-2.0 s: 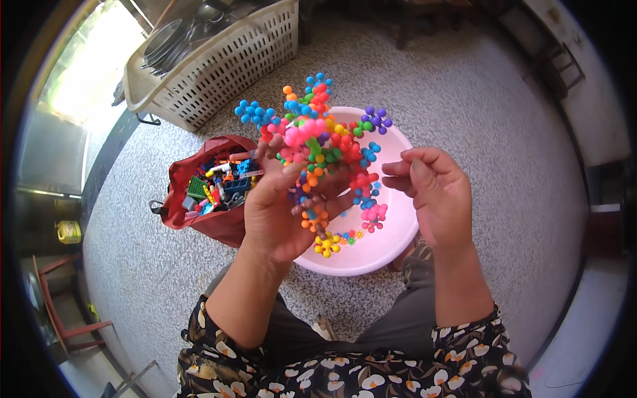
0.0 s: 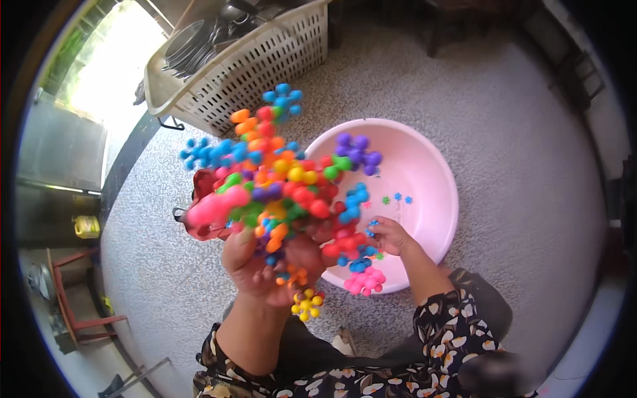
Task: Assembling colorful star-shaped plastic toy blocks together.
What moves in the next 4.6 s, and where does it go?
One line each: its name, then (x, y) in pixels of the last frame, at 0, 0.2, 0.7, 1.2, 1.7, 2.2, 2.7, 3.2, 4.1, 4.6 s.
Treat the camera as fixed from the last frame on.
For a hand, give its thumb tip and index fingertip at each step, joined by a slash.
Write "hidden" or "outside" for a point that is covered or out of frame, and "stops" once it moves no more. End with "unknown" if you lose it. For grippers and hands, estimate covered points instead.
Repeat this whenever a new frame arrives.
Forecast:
large multicolored star-block assembly: (284, 194) (323, 209) (355, 208) (387, 217) (397, 212) (389, 216) (361, 214) (368, 212) (398, 225) (401, 225)
blue star block: hidden hidden hidden hidden (494, 226) (481, 251) (466, 255) (471, 263) (467, 284) (469, 278)
blue star block: hidden hidden hidden hidden hidden (497, 255) (493, 253) (503, 260) (495, 277) hidden
small orange and blue star-block cluster: hidden hidden hidden hidden (356, 215) (345, 220) hidden hidden (354, 229) (357, 228)
left hand: (238, 231)/(303, 174) (248, 223)/(321, 179) (273, 221)/(361, 183) (322, 217)/(399, 201) (323, 204)/(399, 188) (298, 210)/(391, 195) (287, 210)/(373, 194) (288, 214)/(383, 191) (302, 218)/(402, 211) (329, 229)/(395, 215)
right hand: (373, 223)/(371, 225) (394, 199)/(387, 205) (413, 199)/(399, 202) (463, 216)/(452, 198) (496, 235)/(490, 212) (484, 263)/(474, 230) (483, 265)/(473, 232) (485, 273)/(481, 239) (480, 296)/(485, 268) (468, 282)/(479, 266)

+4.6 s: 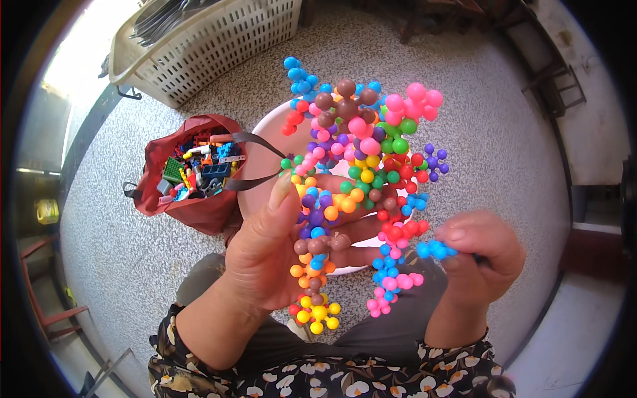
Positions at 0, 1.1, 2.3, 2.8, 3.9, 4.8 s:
large multicolored star-block assembly: (356, 184) (358, 185) (357, 174) (349, 171) (341, 186) (357, 188)
blue star block: (435, 250) hidden hidden hidden hidden (442, 262)
small orange and blue star-block cluster: (306, 185) hidden hidden hidden (290, 204) (312, 213)
left hand: (273, 181)/(349, 177) (310, 183)/(363, 176) (318, 193)/(364, 186) (299, 183)/(348, 175) (293, 198)/(347, 174) (312, 227)/(367, 177)
right hand: (434, 254)/(446, 236) (416, 255)/(414, 240) (409, 242)/(409, 237) (412, 245)/(410, 241) (405, 263)/(411, 252) (438, 269)/(456, 248)

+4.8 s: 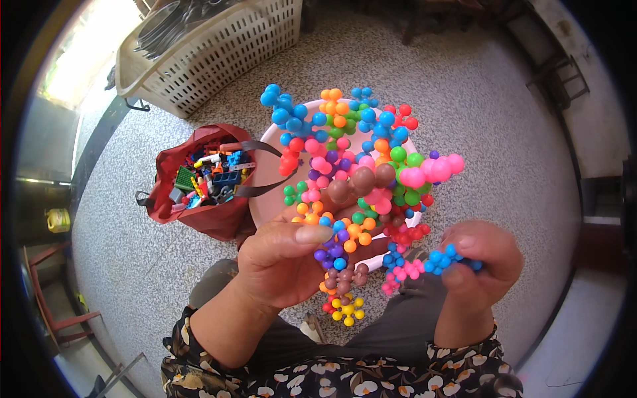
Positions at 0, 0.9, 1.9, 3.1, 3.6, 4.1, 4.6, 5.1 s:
large multicolored star-block assembly: (356, 191) (375, 188) (365, 187) (356, 186) (357, 184) (351, 183) stops
blue star block: (441, 260) (403, 243) (383, 230) (375, 233) (374, 228) (376, 230) (370, 232) (368, 233)
blue star block: (475, 265) (446, 271) (431, 264) (424, 261) (421, 259) (417, 262) (411, 260) (407, 261)
small orange and blue star-block cluster: (316, 216) (332, 221) (324, 209) hidden hidden hidden hidden hidden
left hand: (314, 228)/(367, 180) (337, 240)/(376, 188) (338, 223)/(359, 193) (338, 216)/(342, 167) (350, 212)/(342, 162) (348, 215)/(339, 172) (346, 217)/(337, 176) (343, 217)/(340, 181)
right hand: (438, 267)/(454, 245) (398, 255)/(420, 237) (393, 243)/(401, 229) (388, 242)/(394, 229) (388, 237)/(393, 227) (388, 238)/(393, 227) (383, 241)/(388, 226) (377, 244)/(381, 234)

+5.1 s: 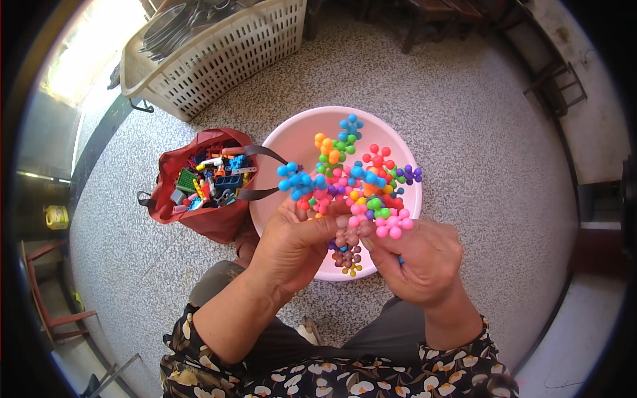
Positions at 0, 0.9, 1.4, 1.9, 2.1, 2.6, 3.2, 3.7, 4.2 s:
large multicolored star-block assembly: (350, 189) (358, 190) (384, 206) (423, 198) (440, 194) (463, 214) (441, 212) (432, 208) (388, 198)
blue star block: (365, 233) (361, 234) (395, 233) (435, 222) (461, 222) (484, 247) (459, 252) (456, 241) (422, 207)
blue star block: (402, 260) (431, 215) hidden hidden hidden hidden hidden hidden hidden
small orange and blue star-block cluster: hidden (325, 212) (347, 228) (365, 214) (355, 204) (368, 243) (370, 248) (344, 232) (351, 254)
left hand: (343, 218)/(340, 184) (339, 220)/(343, 178) (352, 216)/(371, 176) (362, 212)/(375, 179) (356, 214)/(372, 186) (369, 262)/(382, 207) (365, 263)/(384, 220) (361, 243)/(366, 204) (364, 233)/(360, 181)
right hand: (374, 245)/(377, 234) (407, 237)/(414, 162) (403, 226)/(395, 173) (453, 208)/(427, 166) (466, 194)/(423, 169) (482, 203)/(443, 192) (467, 196)/(415, 180) (452, 197)/(396, 182) (423, 186)/(374, 229)

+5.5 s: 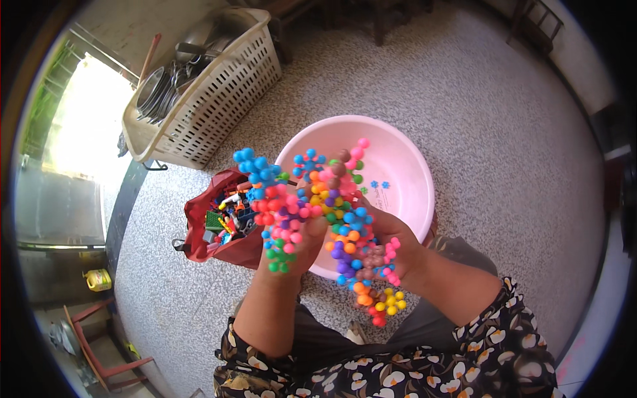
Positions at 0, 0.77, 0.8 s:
large multicolored star-block assembly: (323, 217) (340, 235) (340, 234)
blue star block: (357, 219) (384, 261) (382, 261)
left hand: (334, 231)/(329, 194) (348, 220)/(317, 173) (345, 222)/(316, 178)

